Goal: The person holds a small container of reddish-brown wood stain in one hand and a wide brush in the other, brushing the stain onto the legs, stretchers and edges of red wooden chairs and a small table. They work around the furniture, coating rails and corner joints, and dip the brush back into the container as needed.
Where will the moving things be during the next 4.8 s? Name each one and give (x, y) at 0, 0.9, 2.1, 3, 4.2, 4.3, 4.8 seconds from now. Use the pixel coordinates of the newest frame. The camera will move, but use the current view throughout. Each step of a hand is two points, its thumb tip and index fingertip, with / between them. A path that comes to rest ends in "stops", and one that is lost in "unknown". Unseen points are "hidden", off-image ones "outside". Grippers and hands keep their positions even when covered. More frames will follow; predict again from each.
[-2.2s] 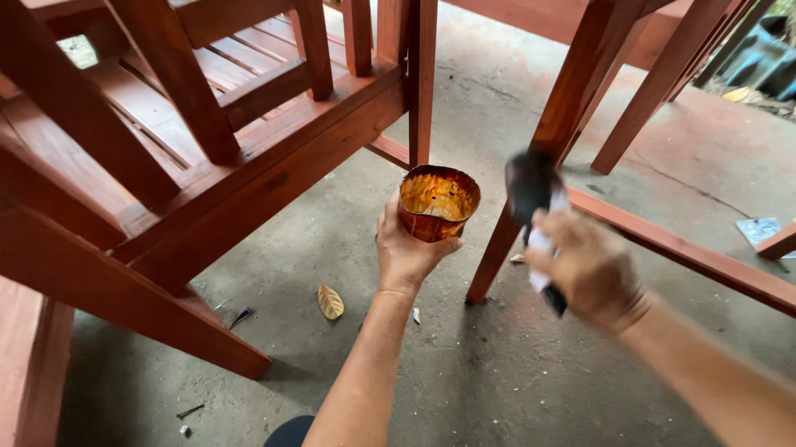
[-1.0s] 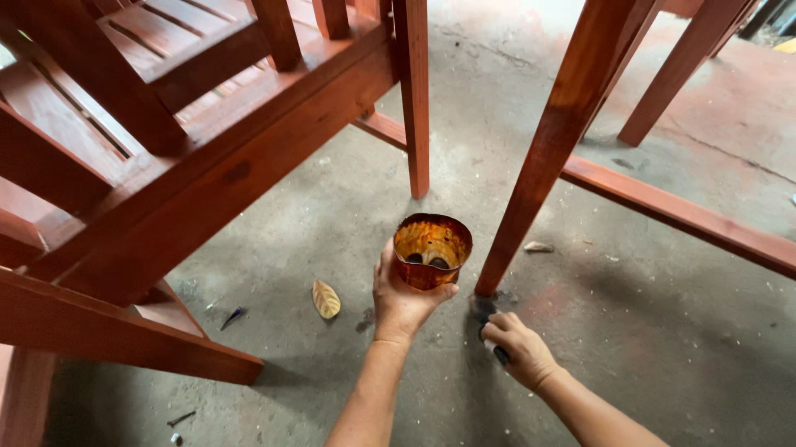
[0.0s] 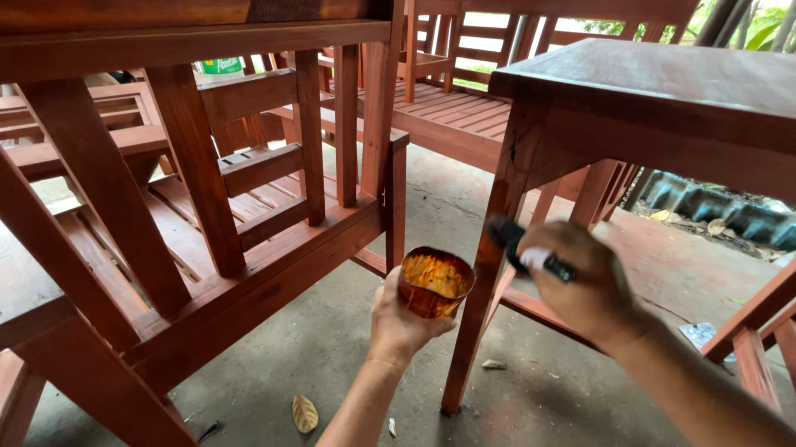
small stain container: (434, 282) (443, 253) (439, 213) (426, 237) (445, 229) stops
wide black brush with white-wrapped handle: (525, 251) (529, 231) (536, 178) (497, 332) (537, 227) (545, 224) (590, 286)
left hand: (453, 321)/(405, 265) (462, 296)/(412, 238) (464, 249)/(423, 203) (449, 272)/(400, 227) (465, 267)/(415, 216) stops
right hand: (534, 262)/(527, 251) (522, 257)/(518, 247) (518, 206)/(520, 204) (497, 345)/(493, 343) (534, 248)/(534, 241) (538, 237)/(542, 233) (583, 289)/(600, 293)

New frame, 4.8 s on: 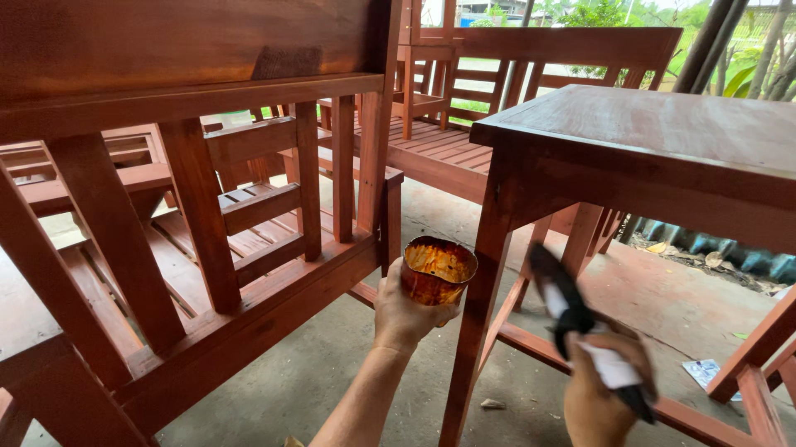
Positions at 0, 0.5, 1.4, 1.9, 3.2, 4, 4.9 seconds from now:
small stain container: (437, 271) (430, 272) (429, 297) (424, 287) (404, 323) (404, 311) (408, 328)
wide black brush with white-wrapped handle: (581, 328) (604, 282) (507, 432) (542, 330) outside (452, 436) (492, 433)
left hand: (456, 307)/(409, 258) (450, 311)/(403, 259) (449, 333)/(410, 290) (445, 320)/(400, 277) (424, 362)/(384, 318) (427, 347)/(385, 303) (438, 357)/(397, 315)
right hand: (574, 330)/(591, 335) (623, 281)/(610, 263) (514, 432)/(520, 431) (550, 334)/(549, 324) outside outside/(449, 438) (489, 433)/(489, 424)

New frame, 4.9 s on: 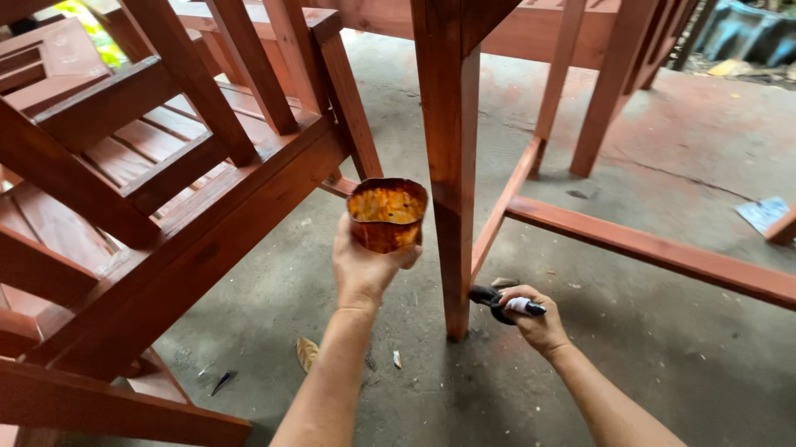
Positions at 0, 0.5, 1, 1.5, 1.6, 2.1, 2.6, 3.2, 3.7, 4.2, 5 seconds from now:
small stain container: (387, 215) (373, 231) (375, 239) (361, 251) (357, 253) (368, 247) (358, 249) (382, 232) (389, 220) (372, 202) (375, 128)
wide black brush with white-wrapped handle: (504, 304) (530, 237) (514, 277) (525, 245) (528, 234) (493, 252) (516, 205) (506, 265) (480, 334) (460, 282) (496, 25)
left hand: (424, 242)/(374, 202) (417, 259)/(360, 229) (413, 266)/(358, 241) (399, 280)/(337, 252) (395, 280)/(331, 253) (403, 275)/(340, 247) (397, 277)/(327, 248) (416, 260)/(348, 232) (425, 248)/(367, 225) (407, 231)/(337, 196) (416, 166)/(347, 124)
right hand: (500, 305)/(500, 296) (520, 233)/(525, 226) (513, 284)/(510, 275) (520, 245)/(523, 236) (521, 234)/(527, 227) (492, 255)/(491, 244) (514, 205)/(514, 200) (507, 267)/(507, 255) (481, 338)/(471, 331) (462, 281)/(457, 277) (477, 97)/(465, 60)

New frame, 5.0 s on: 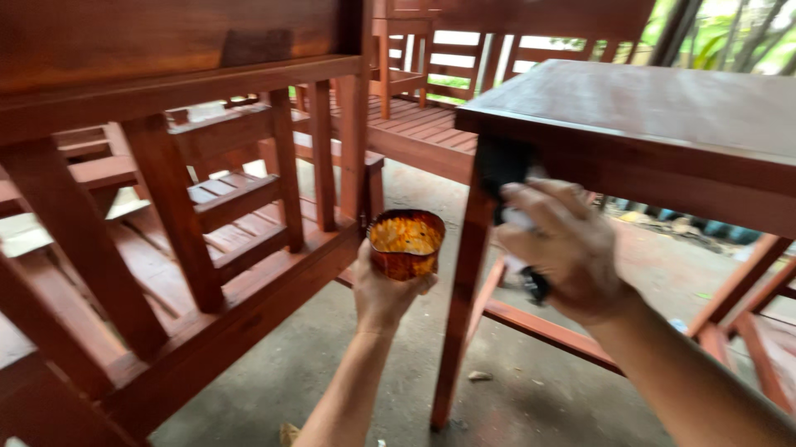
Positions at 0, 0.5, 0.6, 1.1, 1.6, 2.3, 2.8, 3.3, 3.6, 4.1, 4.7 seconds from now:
small stain container: (405, 245) (449, 248) (473, 267) (542, 312) (564, 313) (595, 311) (601, 271) (545, 288) (548, 297) (674, 315) (681, 323)
wide black brush with white-wrapped handle: (517, 217) (626, 253) (663, 264) (592, 328) (591, 338) (661, 328) (687, 305) (554, 239) (543, 227) outside outside
left hand: (434, 276)/(384, 238) (483, 271)/(431, 241) (505, 307)/(436, 255) (566, 368)/(519, 281) (590, 370)/(545, 280) (605, 358)/(576, 286) (604, 328)/(585, 240) (564, 332)/(551, 268) (558, 337)/(543, 271) (654, 369)/(636, 287) (658, 378)/(652, 298)
right hand: (504, 251)/(499, 230) (623, 289)/(623, 281) (657, 275)/(673, 272) (606, 337)/(588, 326) (593, 346)/(579, 329) (665, 364)/(651, 333) (700, 353)/(687, 318) (555, 277)/(556, 258) (544, 250)/(548, 244) outside outside

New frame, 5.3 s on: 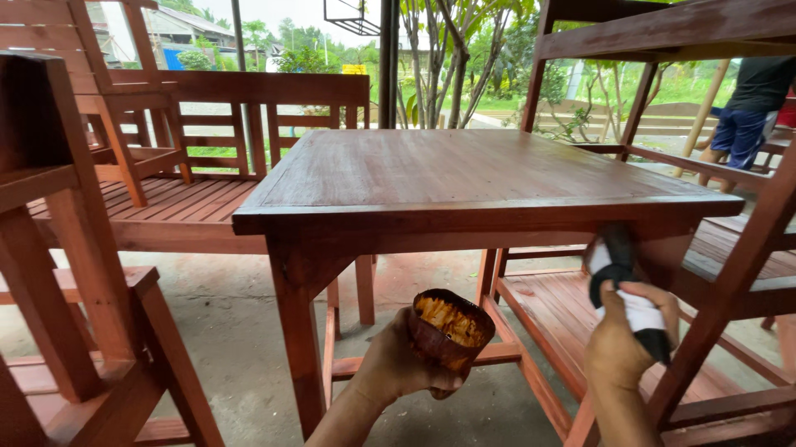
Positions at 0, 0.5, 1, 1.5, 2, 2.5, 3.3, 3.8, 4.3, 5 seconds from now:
small stain container: (449, 332) (399, 332) (438, 324) (430, 330) (450, 317) (448, 311) (457, 322) (453, 324) (439, 335) (481, 336)
wide black brush with white-wrapped handle: (621, 289) (444, 312) (343, 321) (531, 297) (672, 285) (759, 282) (618, 285) (364, 305) (292, 328) (611, 262)
left hand: (457, 382)/(429, 314) (415, 379)/(378, 324) (406, 349)/(397, 318) (442, 375)/(410, 323) (460, 368)/(424, 304) (457, 360)/(425, 304) (467, 371)/(429, 314) (389, 308)/(399, 296) (440, 334)/(422, 302) (490, 387)/(455, 324)
right hand: (607, 285)/(624, 293) (431, 317)/(446, 314) (338, 330)/(340, 327) (522, 302)/(537, 301) (657, 291)/(673, 300) (763, 279)/(785, 285) (602, 277)/(613, 281) (356, 329)/(351, 310) (265, 346)/(269, 338) (600, 268)/(618, 277)

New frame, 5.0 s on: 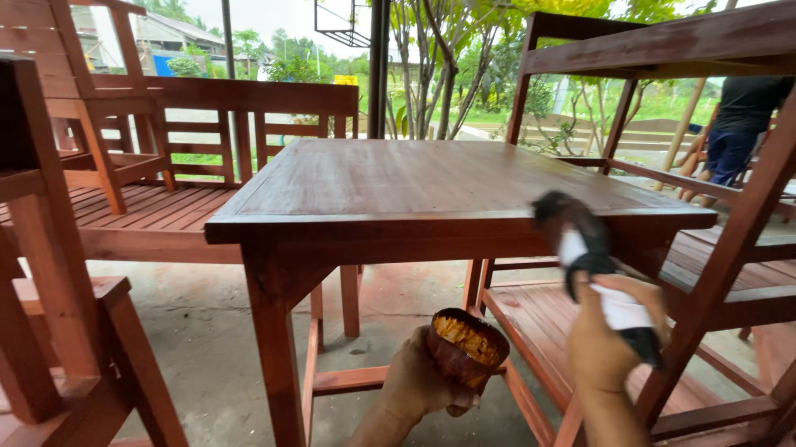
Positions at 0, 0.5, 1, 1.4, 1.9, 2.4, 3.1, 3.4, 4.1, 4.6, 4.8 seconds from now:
small stain container: (466, 349) (467, 348) (440, 325) (443, 315) (443, 327) (433, 336) (433, 337) (436, 336) (448, 342) (441, 344) (426, 345)
wide black brush with white-wrapped handle: (595, 273) (743, 265) (520, 300) (356, 323) (286, 356) (292, 375) (315, 378) (285, 366) (583, 302) (703, 293) (617, 295)
left hand: (475, 402)/(439, 336) (480, 402)/(445, 336) (456, 373)/(404, 306) (435, 345)/(412, 315) (453, 350)/(428, 317) (434, 365)/(416, 336) (426, 367)/(412, 341) (436, 360)/(418, 332) (464, 393)/(413, 325) (453, 395)/(407, 330) (440, 392)/(398, 331)
right hand: (584, 279)/(601, 288) (727, 276)/(742, 279) (502, 298)/(518, 302) (335, 331)/(340, 332) (266, 382)/(280, 379) (289, 402)/(287, 391) (309, 397)/(311, 389) (283, 385)/(282, 380) (574, 310)/(590, 312) (704, 292)/(723, 301) (600, 297)/(615, 303)

